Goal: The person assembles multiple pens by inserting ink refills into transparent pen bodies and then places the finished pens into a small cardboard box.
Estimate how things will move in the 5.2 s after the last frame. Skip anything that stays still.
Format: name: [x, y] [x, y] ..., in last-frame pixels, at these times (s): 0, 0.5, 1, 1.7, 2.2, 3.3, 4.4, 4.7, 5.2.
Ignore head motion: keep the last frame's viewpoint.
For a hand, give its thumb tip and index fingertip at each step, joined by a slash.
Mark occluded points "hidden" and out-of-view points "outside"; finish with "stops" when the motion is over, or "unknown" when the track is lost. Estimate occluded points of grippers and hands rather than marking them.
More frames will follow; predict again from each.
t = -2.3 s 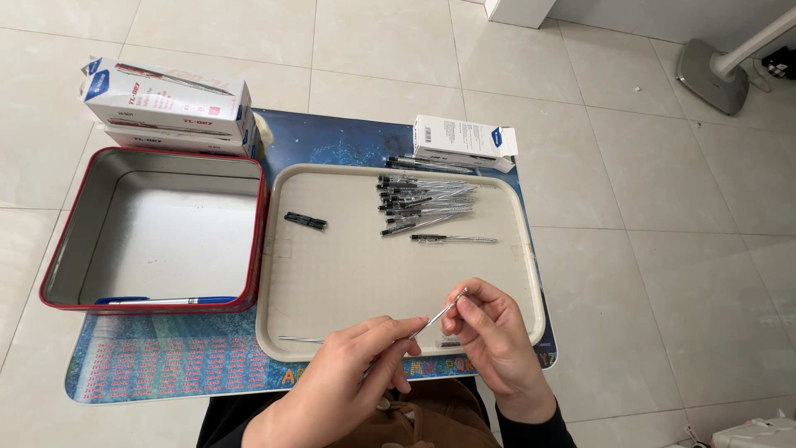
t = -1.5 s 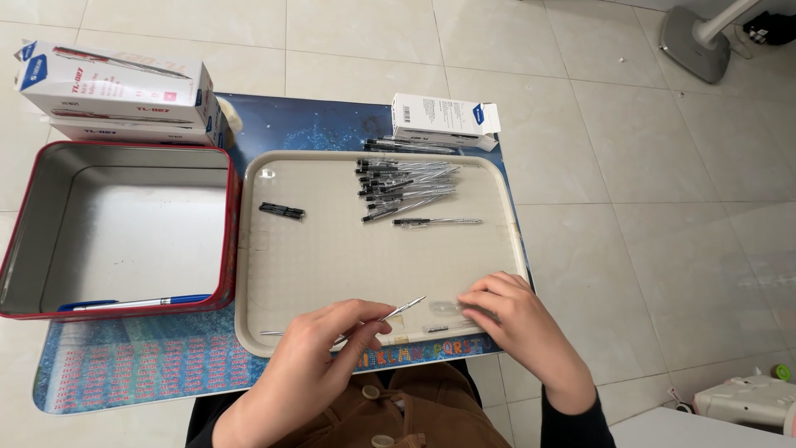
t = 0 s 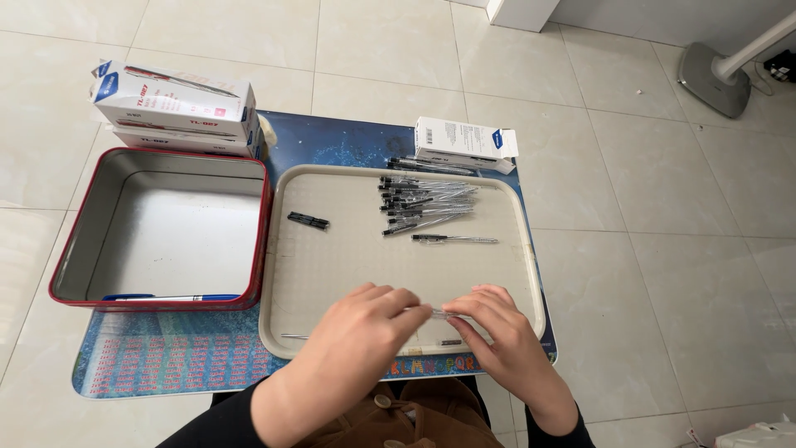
clear pen barrel: [453, 316] [462, 311] [453, 310] [433, 321] [442, 323] [448, 220] [454, 228] stops
thin ink refill: [297, 336] [297, 336] [297, 336] [297, 336] [297, 336] [297, 336] [383, 317] [403, 312] [417, 326]
black pen clicker insert: [308, 223] [332, 220] [359, 217] [405, 271] [425, 292] [425, 227] stops
left hand: [406, 329]/[430, 309] [315, 229]/[324, 235] [361, 219]/[354, 220] [403, 265]/[399, 251] [424, 289]/[421, 282] [355, 260]/[358, 264] [332, 318]/[325, 329] [376, 327]/[391, 312] [384, 339]/[404, 328]
right hand: [450, 321]/[444, 311] [465, 319]/[456, 317] [452, 315]/[445, 311] [431, 324]/[419, 316] [434, 314]/[421, 304] [449, 230]/[444, 219] [519, 206]/[510, 204] [471, 302]/[463, 295] [453, 321]/[442, 316]

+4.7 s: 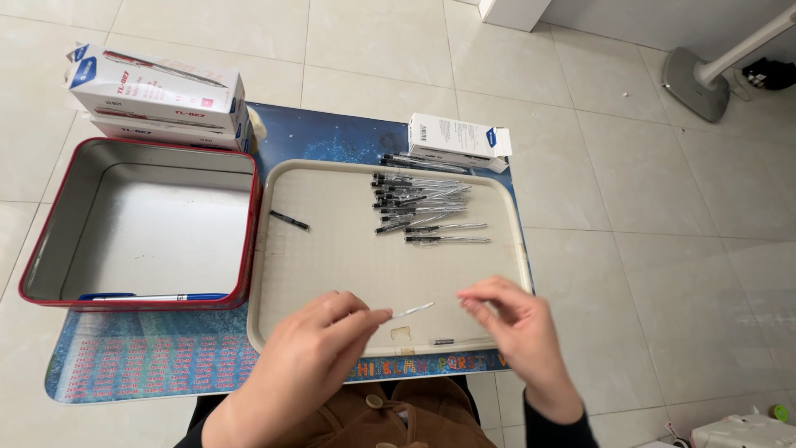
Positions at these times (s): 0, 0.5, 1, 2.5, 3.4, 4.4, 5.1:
clear pen barrel: [468, 341] [468, 341] [468, 341] [452, 333] [456, 321] [480, 317] [447, 294]
thin ink refill: [400, 314] [416, 327] [413, 327] [399, 328] [391, 323] hidden hidden
black pen clicker insert: [290, 220] [290, 220] [290, 220] [290, 220] [290, 220] [279, 215] [443, 298]
left hand: [371, 328]/[386, 313] [379, 340]/[399, 328] [373, 339]/[394, 328] [373, 339]/[379, 330] [362, 330]/[371, 325] [293, 237]/[306, 249] [377, 322]/[399, 311]
right hand: [466, 302]/[458, 295] [448, 321]/[438, 316] [446, 323]/[434, 318] [454, 339]/[448, 335] [448, 325]/[445, 314] [454, 322]/[461, 308] [438, 306]/[443, 290]

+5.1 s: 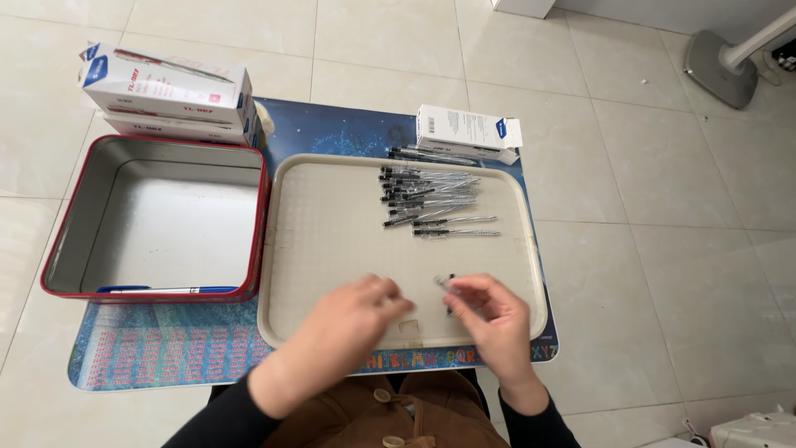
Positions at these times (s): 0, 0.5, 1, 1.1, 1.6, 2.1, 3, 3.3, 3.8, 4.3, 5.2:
small white cardboard pen box: [468, 131] [468, 131] [468, 131] [468, 131] [468, 131] [468, 131] [468, 131] [468, 131] [468, 131] [468, 135] [515, 344]
clear pen barrel: [450, 289] [478, 293] [451, 303] [450, 303] [446, 310] [448, 311] [445, 309] [461, 279] [454, 232] [464, 236] [464, 236]
black pen clicker insert: [450, 294] [436, 274] [390, 287] [394, 290] [401, 295] [406, 297] [422, 301] [438, 273] [431, 234] stops
left hand: [384, 317]/[407, 306] [427, 313]/[435, 300] [381, 293]/[386, 287] [385, 294]/[391, 293] [389, 290]/[395, 295] [393, 293]/[398, 297] [403, 302]/[412, 282] [368, 281]/[381, 272] [376, 284]/[385, 288] [377, 287]/[384, 295] [463, 355]/[485, 316]
right hand: [446, 301]/[450, 286] [471, 302]/[474, 288] [440, 312]/[441, 296] [437, 312]/[438, 296] [431, 317]/[432, 303] [429, 318]/[429, 300] [430, 315]/[435, 300] [452, 288]/[455, 272] [449, 227]/[451, 212] [515, 132]/[516, 148] [512, 388]/[515, 338]

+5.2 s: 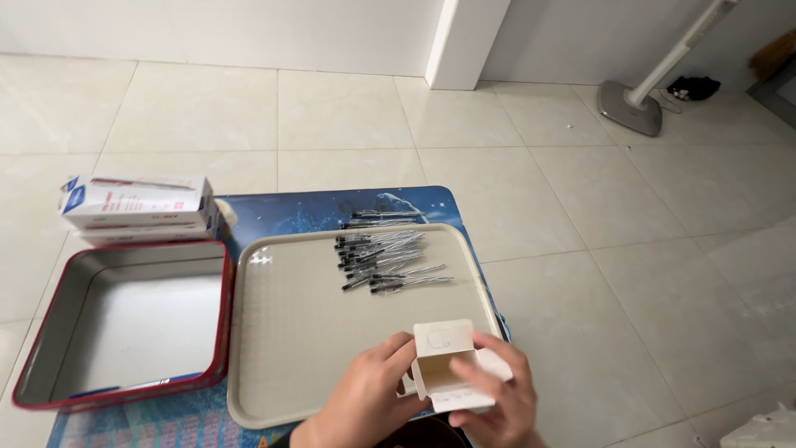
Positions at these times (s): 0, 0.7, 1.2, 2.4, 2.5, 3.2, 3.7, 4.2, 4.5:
small white cardboard pen box: [450, 370] [483, 355] [515, 350] [478, 180] [482, 182] [485, 195] [465, 207] stops
bunch of clear pens with black tops: hidden hidden hidden [460, 191] [460, 177] [460, 229] hidden hidden hidden
bunch of clear pens with black tops: hidden hidden hidden hidden hidden hidden [410, 272] [438, 221] hidden
left hand: [421, 394]/[433, 352] [442, 376]/[443, 353] [436, 371]/[437, 301] [442, 206]/[436, 214] [444, 201]/[441, 205] [450, 251]/[450, 248] [385, 275]/[387, 265] [429, 247]/[424, 250] [439, 246]/[434, 229]
right hand: [457, 412]/[456, 366] [440, 392]/[484, 329] [477, 372]/[530, 327] [462, 221]/[491, 192] [468, 217]/[494, 192] [468, 242]/[503, 235] [450, 245]/[474, 231] [458, 238]/[481, 233] [449, 243]/[478, 232]

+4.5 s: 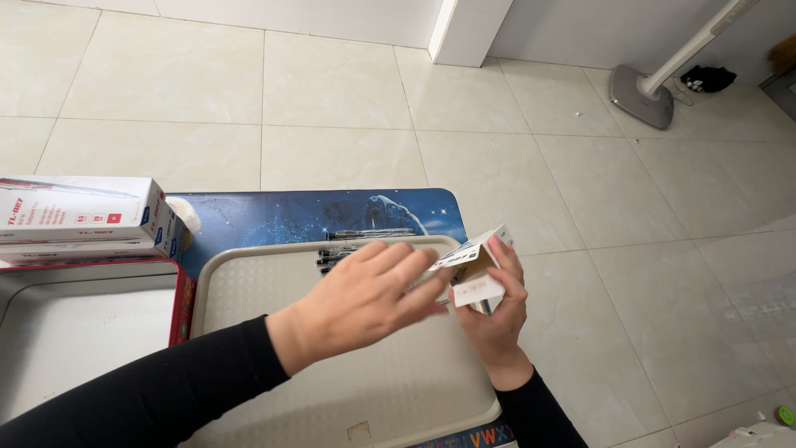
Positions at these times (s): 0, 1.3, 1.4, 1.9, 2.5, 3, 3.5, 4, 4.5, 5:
small white cardboard pen box: [478, 264] [453, 371] [449, 374] [432, 385] [450, 361] [442, 366] stops
bunch of clear pens with black tops: hidden outside outside [401, 398] hidden hidden hidden hidden hidden hidden
clear pen with black top: hidden [399, 296] [399, 296] [399, 296] [399, 296] [383, 309] [400, 408] hidden hidden hidden
clear pen with black top: hidden hidden hidden hidden hidden hidden [348, 332] [363, 304] outside hidden
left hand: [442, 300]/[438, 276] outside outside [381, 414]/[398, 396] [324, 314]/[339, 316] [343, 321]/[347, 336] [392, 439]/[386, 415] [312, 322]/[329, 323] outside [356, 323]/[351, 319]
right hand: [452, 279]/[490, 275] [424, 390]/[467, 384] [417, 391]/[464, 384] [420, 404]/[431, 384] [449, 370]/[479, 360] [440, 374]/[469, 365] [444, 375]/[469, 366] stops

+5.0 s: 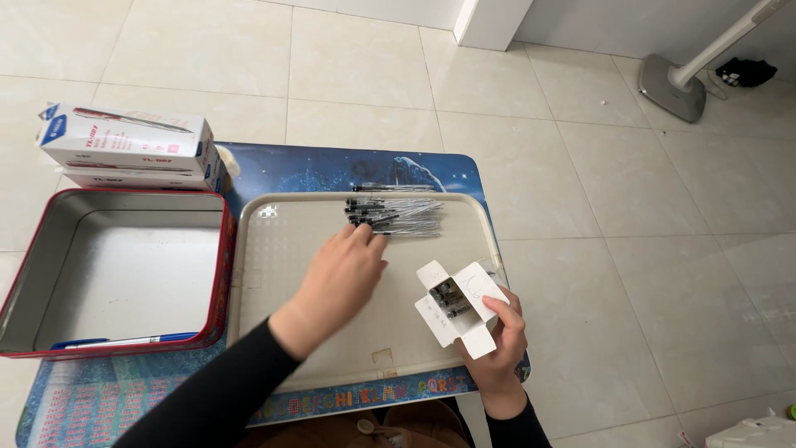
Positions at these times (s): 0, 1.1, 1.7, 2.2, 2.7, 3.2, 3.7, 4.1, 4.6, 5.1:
small white cardboard pen box: [461, 305] [468, 309] [479, 313] [479, 315] [485, 317] [473, 313] [473, 312] [473, 313] [483, 312] [471, 312]
bunch of clear pens with black tops: [398, 230] [458, 335] hidden hidden hidden hidden hidden hidden hidden hidden
bunch of clear pens with black tops: hidden hidden [418, 221] [433, 220] [470, 310] hidden hidden hidden hidden hidden
bunch of clear pens with black tops: hidden hidden hidden hidden hidden [407, 227] [411, 234] [421, 304] [474, 324] hidden
left hand: [382, 262]/[378, 257] [454, 361]/[447, 345] [388, 235]/[396, 234] [401, 235]/[414, 235] [464, 323]/[469, 313] [387, 234]/[383, 232] [371, 255]/[389, 252] [441, 298]/[445, 291] [465, 332]/[466, 319] [393, 239]/[388, 228]
right hand: [461, 319]/[488, 302] [468, 322]/[496, 307] [471, 326]/[511, 316] [469, 326]/[510, 318] [476, 322]/[508, 317] [466, 327]/[505, 315] stops

